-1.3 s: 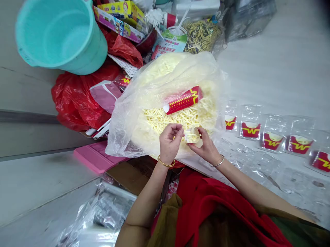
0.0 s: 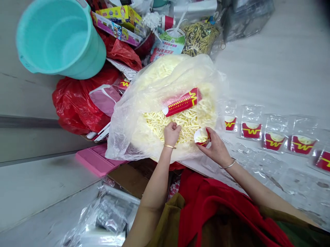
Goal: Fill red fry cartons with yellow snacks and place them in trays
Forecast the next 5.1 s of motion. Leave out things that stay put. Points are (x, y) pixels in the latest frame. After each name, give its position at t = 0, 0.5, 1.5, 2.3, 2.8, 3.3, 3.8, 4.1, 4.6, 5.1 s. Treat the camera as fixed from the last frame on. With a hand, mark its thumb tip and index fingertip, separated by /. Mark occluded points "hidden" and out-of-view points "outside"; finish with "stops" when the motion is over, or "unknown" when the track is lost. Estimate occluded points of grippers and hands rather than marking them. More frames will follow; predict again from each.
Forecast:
red fry carton: (202, 137) (191, 136) (203, 133) (195, 139) (199, 134) (201, 143) (265, 152) outside outside outside
left hand: (180, 126)/(179, 128) (187, 134)/(185, 132) (183, 120)/(181, 122) (193, 138)/(193, 141) (177, 122)/(178, 123) (204, 151)/(202, 147) (270, 162)/(271, 155) outside outside outside
right hand: (198, 144)/(205, 128) (188, 143)/(190, 127) (199, 140)/(206, 124) (191, 144)/(192, 130) (195, 141)/(202, 126) (196, 151)/(200, 135) (261, 159)/(268, 147) outside outside outside

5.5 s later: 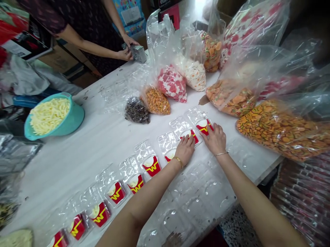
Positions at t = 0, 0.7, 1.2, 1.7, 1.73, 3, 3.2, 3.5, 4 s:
left hand: (194, 149)/(195, 140) (138, 242)/(140, 223) outside outside outside outside outside outside unknown

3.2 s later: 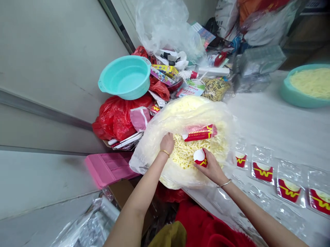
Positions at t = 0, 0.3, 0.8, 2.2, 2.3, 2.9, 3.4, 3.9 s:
red fry carton: (201, 158) (200, 160) (189, 157) (197, 159) (193, 158) (197, 160) (197, 158) (195, 162)
left hand: (173, 140)/(174, 136) (172, 138)/(173, 138) (184, 150)/(182, 148) (182, 148)/(179, 148) (184, 151)/(182, 152) (181, 142)/(179, 141) (181, 146)/(177, 148) (193, 162)/(193, 166)
right hand: (195, 164)/(202, 148) (196, 166)/(202, 150) (186, 163)/(190, 147) (193, 165)/(199, 150) (190, 164)/(195, 149) (194, 166)/(199, 151) (193, 164)/(199, 149) (192, 168)/(192, 153)

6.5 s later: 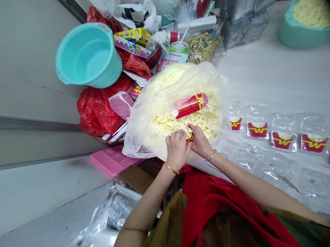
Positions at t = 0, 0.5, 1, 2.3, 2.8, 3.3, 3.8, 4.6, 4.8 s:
red fry carton: (189, 137) (209, 154) (225, 168) (224, 164) stops
red fry carton: hidden hidden hidden hidden hidden (170, 123) (199, 136) (187, 134) (188, 136)
left hand: (189, 141)/(188, 133) (207, 154)/(211, 151) (224, 170)/(226, 172) (198, 131)/(195, 126) (178, 111)/(175, 108) (168, 123)/(167, 123) (174, 126)/(175, 124) (183, 133)/(183, 132) (187, 137)/(189, 140)
right hand: (188, 139)/(188, 126) (207, 156)/(206, 144) (228, 172)/(231, 155) (233, 152)/(226, 144) (181, 119)/(176, 108) (174, 131)/(170, 114) (195, 143)/(200, 127) (186, 139)/(186, 124) (187, 142)/(184, 129)

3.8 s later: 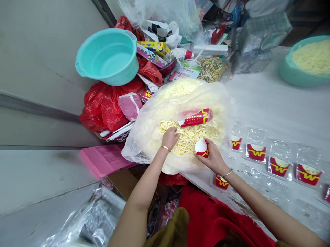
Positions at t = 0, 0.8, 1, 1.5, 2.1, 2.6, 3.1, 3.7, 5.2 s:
red fry carton: (202, 148) (191, 144) (191, 147) (196, 147) (193, 146) (190, 142) (192, 149) (196, 146) (263, 204)
left hand: (178, 134)/(179, 133) (187, 143)/(187, 141) (190, 147)/(191, 150) (181, 134)/(181, 133) (174, 134)/(173, 134) (185, 142)/(184, 142) (189, 148)/(190, 152) (188, 143)/(188, 141) (266, 218)/(264, 220)
right hand: (197, 155)/(204, 139) (188, 149)/(191, 135) (189, 152)/(188, 139) (193, 153)/(197, 138) (190, 151)/(194, 137) (185, 148)/(189, 134) (190, 153)/(189, 140) (194, 151)/(199, 137) (263, 215)/(265, 201)

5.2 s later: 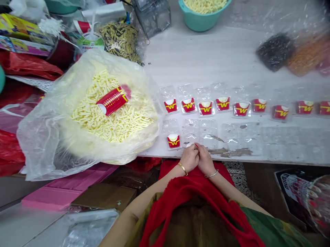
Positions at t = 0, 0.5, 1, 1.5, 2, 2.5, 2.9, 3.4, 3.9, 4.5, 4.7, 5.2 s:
red fry carton: (196, 146) (194, 142) (192, 147) (171, 147) stops
red fry carton: hidden hidden hidden hidden (97, 113) (126, 124) (132, 131) (120, 136) (129, 137) (125, 133) (119, 135) (129, 131)
left hand: (198, 154)/(199, 156) (191, 145)/(194, 147) (194, 145)/(195, 142) (104, 112)/(98, 114) (89, 115)/(88, 116) (111, 136)/(109, 134) (110, 134)/(110, 135) (115, 136)/(116, 133) (117, 132)/(119, 130) (102, 128)/(102, 131) (110, 133)/(109, 135) (122, 132)/(126, 133)
right hand: (196, 154)/(195, 144) (195, 148)/(195, 152) (191, 153)/(193, 156) (120, 129)/(120, 123) (105, 117)/(89, 104) (125, 132)/(122, 115) (131, 140)/(131, 121) (120, 142)/(115, 129) (131, 144)/(126, 129) (124, 141)/(123, 124) (118, 142)/(116, 126) (128, 139)/(123, 125)

